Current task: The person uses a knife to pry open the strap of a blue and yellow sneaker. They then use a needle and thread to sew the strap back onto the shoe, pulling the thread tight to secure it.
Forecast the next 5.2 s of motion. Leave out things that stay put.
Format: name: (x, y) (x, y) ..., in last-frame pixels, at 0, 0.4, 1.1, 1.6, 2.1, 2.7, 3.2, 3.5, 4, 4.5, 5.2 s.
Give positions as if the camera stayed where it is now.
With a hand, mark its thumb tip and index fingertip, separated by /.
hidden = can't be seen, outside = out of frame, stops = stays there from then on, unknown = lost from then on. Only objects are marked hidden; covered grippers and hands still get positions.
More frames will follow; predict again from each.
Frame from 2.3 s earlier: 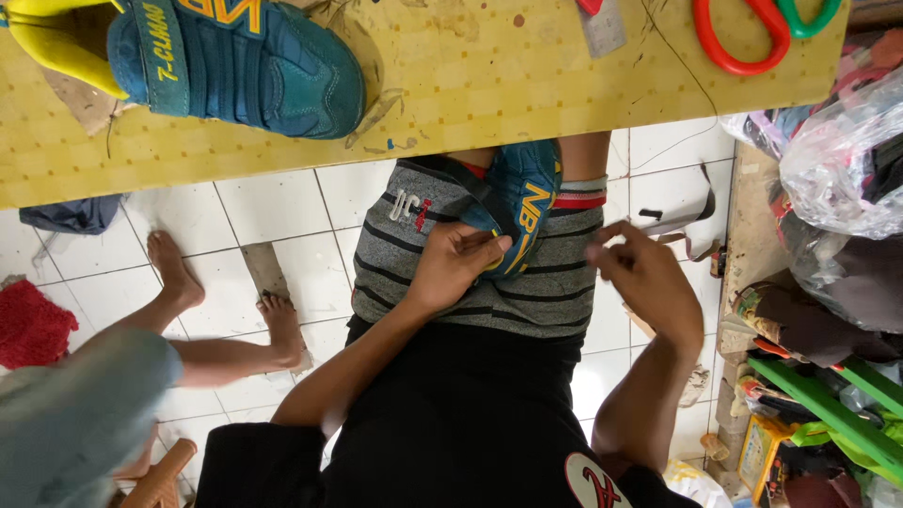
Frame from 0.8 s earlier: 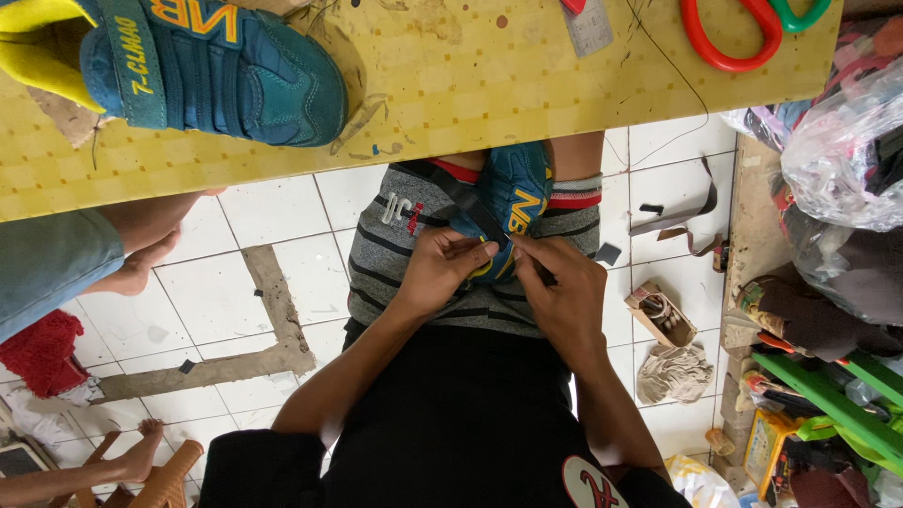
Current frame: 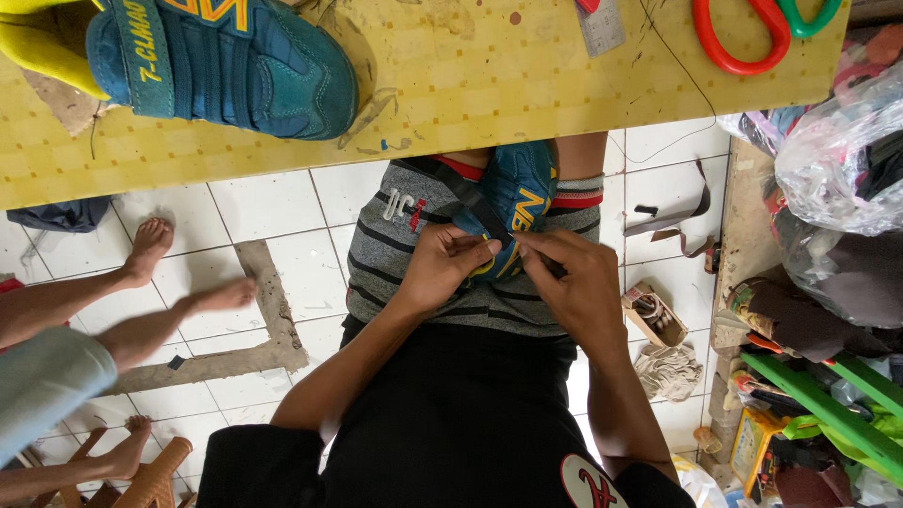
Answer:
wooden-handled sewing awl: (547, 261) (545, 261) (537, 253) (531, 248) hidden hidden hidden hidden (573, 238) (567, 240) (558, 255)
left hand: (496, 246)/(496, 246) (494, 247)/(493, 248) (507, 246)/(506, 252) (502, 246)/(508, 247) (481, 280)/(483, 283) (495, 237)/(503, 240) (500, 246)/(505, 245) (475, 244)/(484, 241) (473, 272)/(470, 278) (494, 254)/(499, 258) (499, 237)/(499, 244)
right hand: (522, 244)/(510, 231) (527, 243)/(511, 232) (528, 239)/(528, 250) (523, 241)/(523, 248) (533, 245)/(527, 245) (535, 242)/(524, 242) (539, 239)/(528, 238) (541, 234)/(538, 223) (549, 248)/(549, 220) (576, 226)/(574, 219) (543, 262)/(538, 240)

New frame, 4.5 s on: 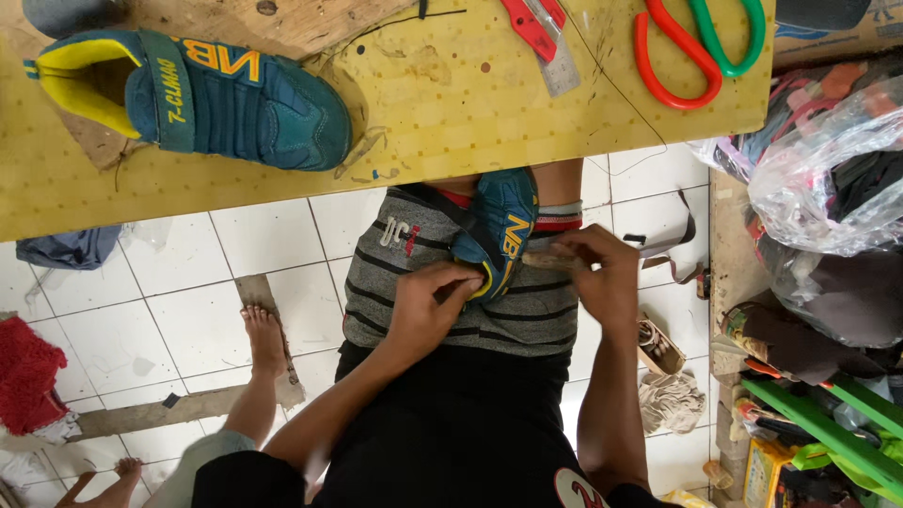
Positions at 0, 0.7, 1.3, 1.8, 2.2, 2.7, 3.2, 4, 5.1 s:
blue and yellow sneaker with black strap: (498, 230) (499, 225) (499, 223) (499, 228) (499, 227) (498, 227) (497, 228) (493, 225) (454, 102)
wooden-handled sewing awl: (547, 260) (535, 271) (555, 269) (570, 267) (561, 307) (547, 292) (541, 282) (529, 275) (540, 193)
left hand: (478, 274)/(483, 277) (484, 259)/(484, 266) (486, 266)/(485, 268) (481, 262)/(484, 262) (471, 266)/(482, 274) (468, 266)/(479, 277) (467, 267)/(477, 276) (465, 272)/(480, 269) (436, 186)/(442, 207)
right hand: (555, 247)/(552, 240) (521, 277)/(516, 257) (518, 258)/(521, 263) (579, 247)/(564, 254) (557, 260)/(547, 272) (540, 306)/(522, 292) (517, 268)/(518, 268) (509, 254)/(504, 247) (500, 154)/(510, 123)

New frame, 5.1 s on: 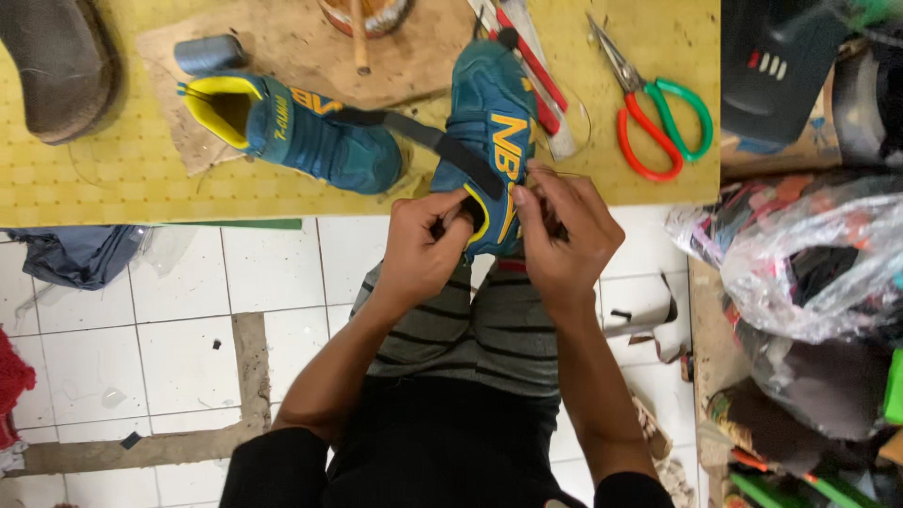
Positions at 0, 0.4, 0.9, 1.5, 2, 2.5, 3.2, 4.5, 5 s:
blue and yellow sneaker with black strap: (488, 148) (483, 133) (488, 132) (488, 137) (484, 139) (486, 144) (485, 152) (469, 163) (469, 165)
wooden-handled sewing awl: (547, 214) (549, 195) (551, 174) hidden hidden hidden hidden hidden hidden
left hand: (463, 214)/(466, 230) (454, 198)/(459, 214) (434, 190)/(470, 179) (428, 202)/(450, 190) (415, 204)/(425, 217) (458, 222)/(470, 226) (463, 210)/(465, 197) (458, 212)/(466, 202) (459, 230)/(460, 217)
right hand: (520, 184)/(530, 162) (510, 172)/(496, 164) (507, 155)/(504, 152) (584, 130)/(576, 147) (543, 125)/(533, 147) (508, 186)/(505, 202) (490, 188)/(489, 188) (488, 210)/(483, 212) (480, 204)/(474, 205)

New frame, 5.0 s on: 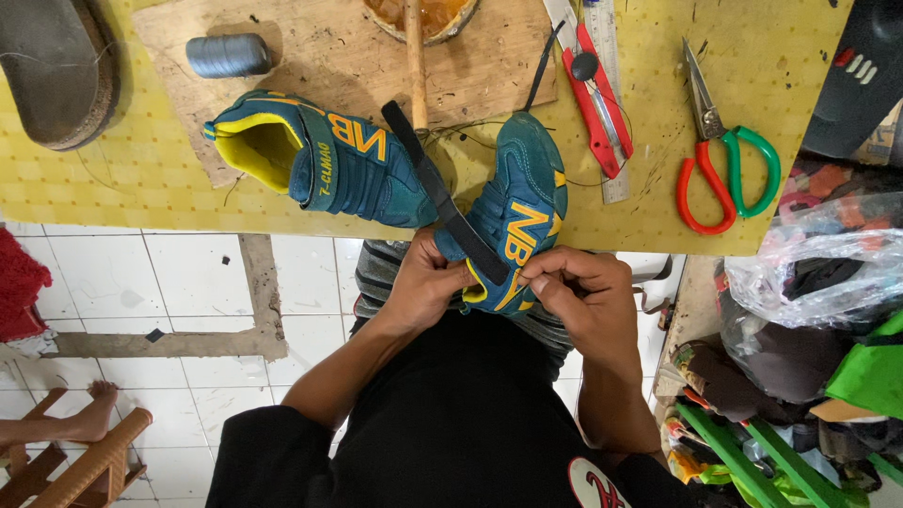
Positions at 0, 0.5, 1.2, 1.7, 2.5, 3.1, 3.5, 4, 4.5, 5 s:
blue and yellow sneaker with black strap: (516, 212) (526, 186) (507, 162) (507, 159) (512, 163) (529, 168) (561, 184) (583, 179) (566, 185) (566, 177)
wooden-handled sewing awl: hidden hidden hidden (574, 288) (573, 287) (593, 293) (605, 296) (618, 269) (614, 244) hidden
left hand: (495, 269)/(497, 252) (507, 271)/(517, 241) (513, 251)/(509, 243) (497, 256)/(494, 236) (509, 251)/(488, 274) (532, 257)/(484, 289) (554, 263)/(516, 298) (562, 264)/(560, 255) (517, 243)/(517, 250) (543, 256)/(545, 259)
right hand: (526, 276)/(520, 275) (549, 275)/(542, 273) (790, 262)/(762, 219) (552, 260)/(534, 240) (554, 258)/(533, 242) (573, 275)/(552, 243) (592, 270)/(571, 257) (594, 257)/(587, 257) (591, 235)/(585, 234) (594, 232)/(589, 245)

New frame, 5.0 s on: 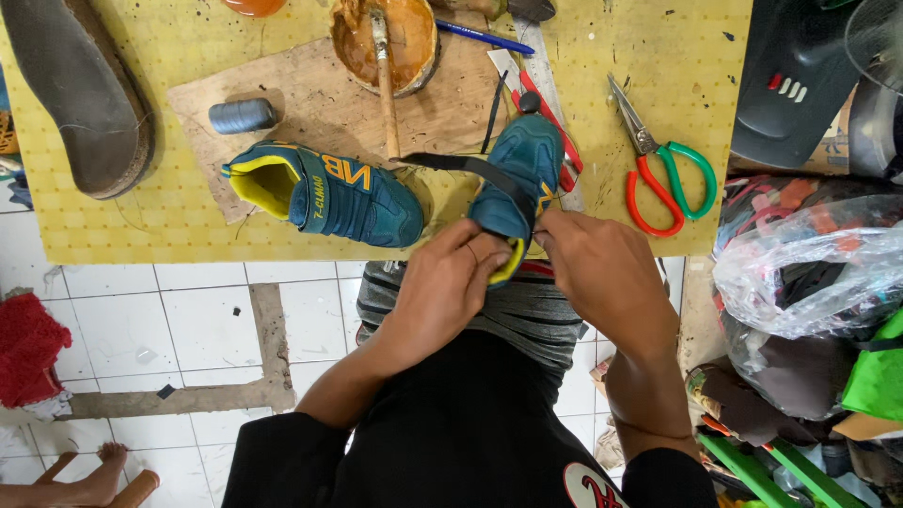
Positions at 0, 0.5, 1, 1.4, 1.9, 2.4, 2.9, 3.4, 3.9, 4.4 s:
blue and yellow sneaker with black strap: (516, 190) (510, 191) (512, 194) (507, 195) (505, 189) (504, 194) (500, 201) (499, 200) (495, 199) (490, 202)
wooden-handled sewing awl: hidden hidden hidden (562, 290) (556, 277) (551, 264) hidden hidden hidden hidden
left hand: (504, 258)/(506, 261) (489, 234)/(498, 239) (488, 236)/(496, 231) (485, 229)/(480, 241) (462, 226)/(462, 237) (472, 234)/(467, 271) (469, 242)/(464, 278) (382, 254)/(406, 281) (466, 259)/(472, 245) (469, 258)/(479, 253)
right hand: (547, 235)/(546, 248) (525, 231)/(528, 238) (530, 232)/(533, 245) (566, 253)/(559, 262) (552, 275)/(536, 228) (528, 226)/(518, 211) (611, 294)/(601, 313) (486, 275)/(536, 277) (475, 268)/(523, 286) (474, 279)/(531, 294)

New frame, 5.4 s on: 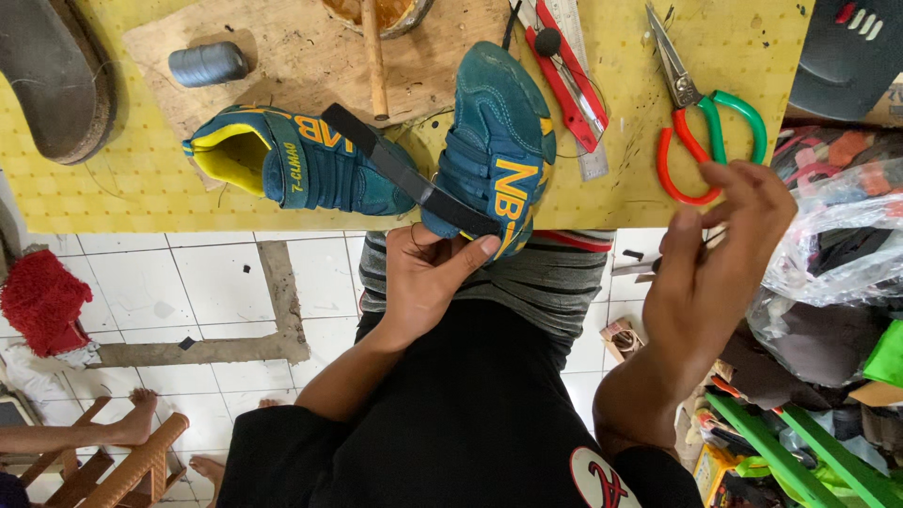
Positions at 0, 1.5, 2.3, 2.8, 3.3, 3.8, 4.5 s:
blue and yellow sneaker with black strap: (492, 150) (501, 159) (521, 168) (536, 164) (532, 149) (522, 149) (533, 159)
wooden-handled sewing awl: hidden (553, 292) (565, 292) (580, 262) (580, 237) (573, 234) (564, 229)
left hand: (494, 241)/(466, 263) (498, 257)/(490, 256) (509, 255)/(502, 255) (516, 256)/(516, 243) (526, 242)/(503, 251) (507, 259)/(509, 264) (500, 203)/(504, 209)
right hand: (687, 209)/(690, 184) (528, 259)/(505, 238) (543, 256)/(517, 241) (552, 244)/(538, 236) (550, 223)/(543, 220) (553, 215)/(543, 217) (538, 215)/(537, 213)

